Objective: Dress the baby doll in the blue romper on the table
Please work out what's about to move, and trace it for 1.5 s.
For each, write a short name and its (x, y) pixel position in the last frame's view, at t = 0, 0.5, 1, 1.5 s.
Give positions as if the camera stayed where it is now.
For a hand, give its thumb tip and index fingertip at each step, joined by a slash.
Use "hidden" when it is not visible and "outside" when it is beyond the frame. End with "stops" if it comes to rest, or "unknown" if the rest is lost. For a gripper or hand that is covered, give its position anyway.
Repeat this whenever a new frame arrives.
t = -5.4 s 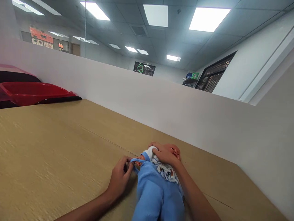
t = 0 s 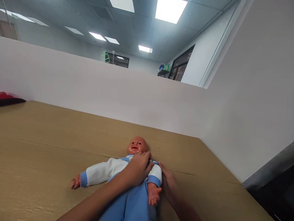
blue romper: (131, 203) (129, 203) (128, 205) (127, 213)
left hand: (152, 164)/(150, 164) (148, 162)/(148, 162) (137, 158)/(143, 155) (158, 193)/(170, 165)

